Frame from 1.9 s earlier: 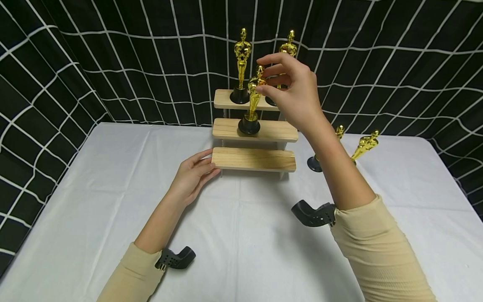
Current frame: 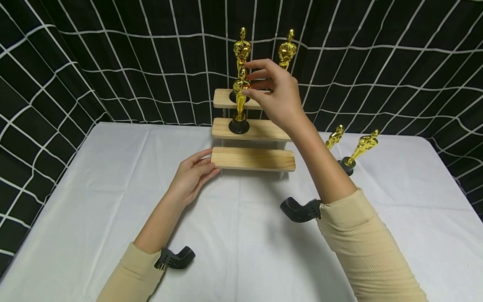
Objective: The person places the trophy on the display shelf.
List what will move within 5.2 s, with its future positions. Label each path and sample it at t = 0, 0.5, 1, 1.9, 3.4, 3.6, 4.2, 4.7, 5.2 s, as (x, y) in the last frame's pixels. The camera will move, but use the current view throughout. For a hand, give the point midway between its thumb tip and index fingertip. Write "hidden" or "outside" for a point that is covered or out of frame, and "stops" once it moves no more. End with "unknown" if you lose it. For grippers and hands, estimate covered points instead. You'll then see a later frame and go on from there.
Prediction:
right hand: (255, 86) (266, 97) (275, 106) (293, 118) (326, 125) (334, 123) (344, 125) (340, 130) (339, 132)

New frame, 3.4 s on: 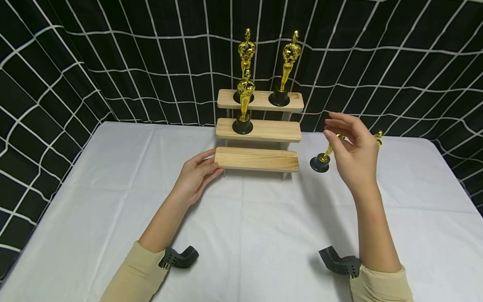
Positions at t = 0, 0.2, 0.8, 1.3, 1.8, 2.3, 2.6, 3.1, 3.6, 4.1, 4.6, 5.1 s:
gold statuette trophy with black base: (328, 151) (328, 151) (328, 151) (328, 151) (328, 151) (329, 150) (328, 150) (329, 150) (329, 147) (327, 146) (321, 146) (313, 141)
right hand: (330, 125) (338, 124) (347, 126) (343, 131) (342, 133) (341, 134) (340, 135) (342, 134) (343, 131) (342, 130) (338, 128) (331, 122)

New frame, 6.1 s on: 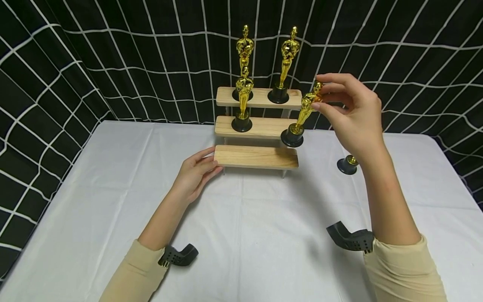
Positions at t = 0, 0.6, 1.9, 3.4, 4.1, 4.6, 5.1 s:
gold statuette trophy with black base: (303, 117) (291, 109) (284, 104) stops
right hand: (319, 98) (307, 89) (298, 84) (357, 110) (380, 119) (381, 127) (376, 133)

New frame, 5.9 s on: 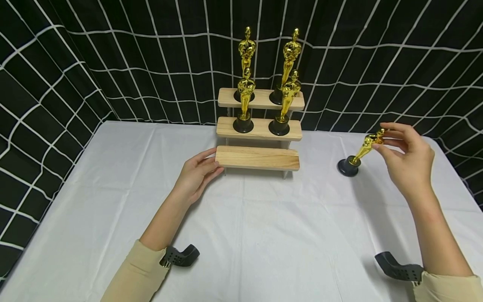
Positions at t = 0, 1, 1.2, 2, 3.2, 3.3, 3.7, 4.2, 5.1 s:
gold statuette trophy with black base: (363, 151) (348, 148) (344, 147) (321, 144) (278, 141) (274, 141) (263, 139) (251, 138) (241, 138)
right hand: (376, 135) (363, 131) (359, 130) (336, 127) (292, 124) (288, 124) (277, 122) (264, 121) (252, 120)

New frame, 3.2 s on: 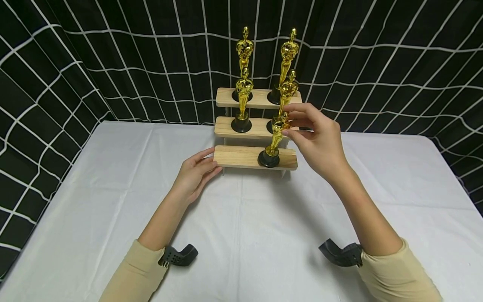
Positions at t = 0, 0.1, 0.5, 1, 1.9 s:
gold statuette trophy with black base: (275, 140) (272, 140) (261, 138) (249, 137) (239, 137)
right hand: (290, 124) (286, 123) (275, 122) (262, 120) (250, 120)

